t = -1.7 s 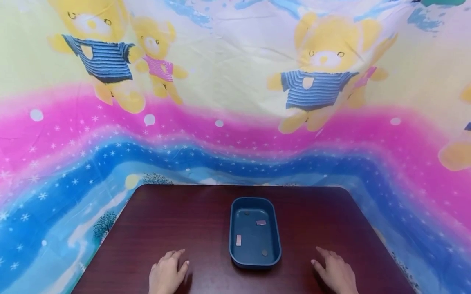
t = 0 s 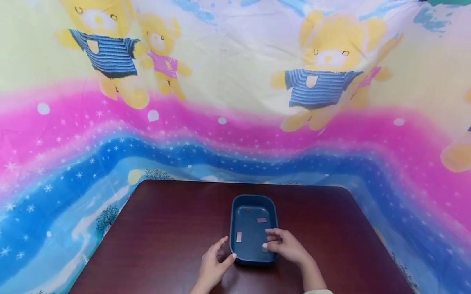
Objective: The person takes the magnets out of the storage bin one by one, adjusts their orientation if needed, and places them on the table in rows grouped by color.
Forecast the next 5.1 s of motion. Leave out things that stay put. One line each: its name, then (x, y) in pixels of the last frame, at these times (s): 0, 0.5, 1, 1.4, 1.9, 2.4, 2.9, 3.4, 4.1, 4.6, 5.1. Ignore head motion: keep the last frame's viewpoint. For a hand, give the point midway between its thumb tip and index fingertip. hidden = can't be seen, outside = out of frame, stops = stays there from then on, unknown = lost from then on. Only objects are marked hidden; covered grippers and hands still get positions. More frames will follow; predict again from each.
small round gray magnet: hidden hidden hidden hidden hidden hidden hidden (256, 238) (256, 235) (270, 235) (282, 232)
right hand: (267, 239) (262, 245) (264, 248) (262, 241) (260, 240) (260, 246) (261, 247) (255, 241) (258, 237) (272, 236) (284, 233)

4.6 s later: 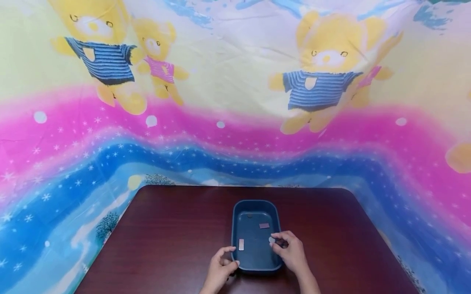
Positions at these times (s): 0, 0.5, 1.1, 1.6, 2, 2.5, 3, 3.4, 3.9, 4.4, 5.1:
small round gray magnet: (272, 239) (283, 237) (298, 232) (288, 232) stops
right hand: (274, 241) (286, 237) (301, 233) (293, 232) (291, 232) (292, 232) (293, 223) (283, 209) (265, 208) (254, 216) (252, 218)

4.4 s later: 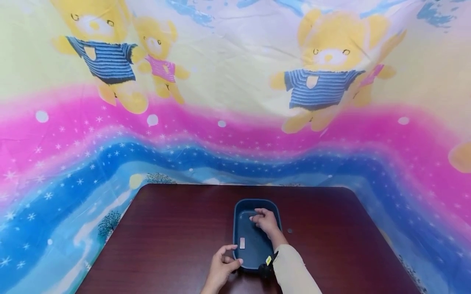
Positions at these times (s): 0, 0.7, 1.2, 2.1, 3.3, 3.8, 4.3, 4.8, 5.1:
right hand: (256, 215) (253, 217) (249, 220) (245, 226) (244, 223) (248, 219) (249, 219) (255, 220) (260, 222)

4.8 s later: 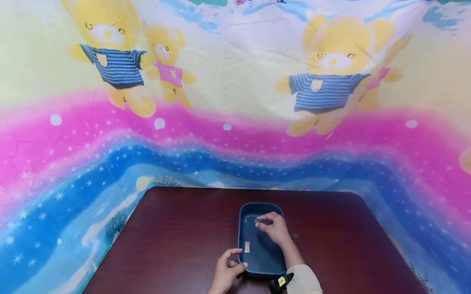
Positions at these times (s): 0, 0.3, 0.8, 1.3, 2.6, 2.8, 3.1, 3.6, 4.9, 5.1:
small round gray magnet: (257, 221) (262, 223) (272, 225) (286, 228) (321, 237) (323, 237) (324, 238) (325, 237) hidden hidden
right hand: (259, 223) (264, 225) (275, 227) (289, 230) (326, 239) (328, 239) (330, 239) (331, 239) (323, 235) (315, 235)

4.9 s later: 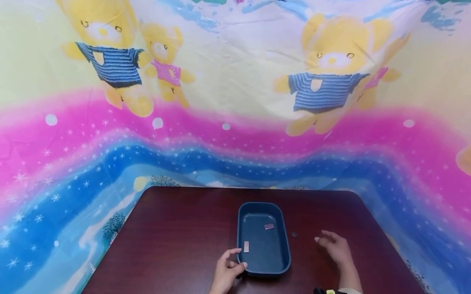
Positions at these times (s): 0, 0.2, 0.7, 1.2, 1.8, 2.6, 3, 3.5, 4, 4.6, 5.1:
shiny pinkish rectangular magnet: (269, 226) (269, 226) (269, 226) (269, 226) (269, 226) (269, 226) (269, 226) (269, 226) (263, 225) (259, 226) (258, 228)
right hand: (322, 234) (314, 234) (305, 231) (293, 228) (278, 225) (268, 224) (267, 224) (267, 223) (268, 222) (262, 229) (262, 233)

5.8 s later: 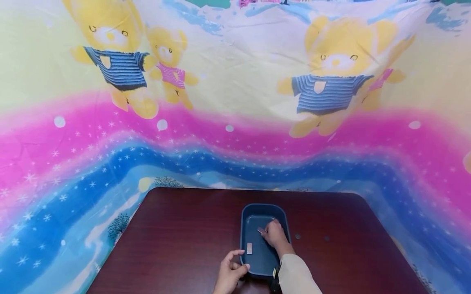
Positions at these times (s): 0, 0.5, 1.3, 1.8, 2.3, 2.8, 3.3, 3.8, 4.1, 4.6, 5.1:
shiny pinkish rectangular magnet: (261, 231) (258, 233) (257, 230) (257, 233) (271, 237) (289, 240) (301, 244) (305, 257) (303, 262) stops
right hand: (267, 236) (264, 236) (261, 233) (262, 236) (276, 242) (295, 245) (307, 249) (312, 262) (309, 266) (309, 271) (311, 268)

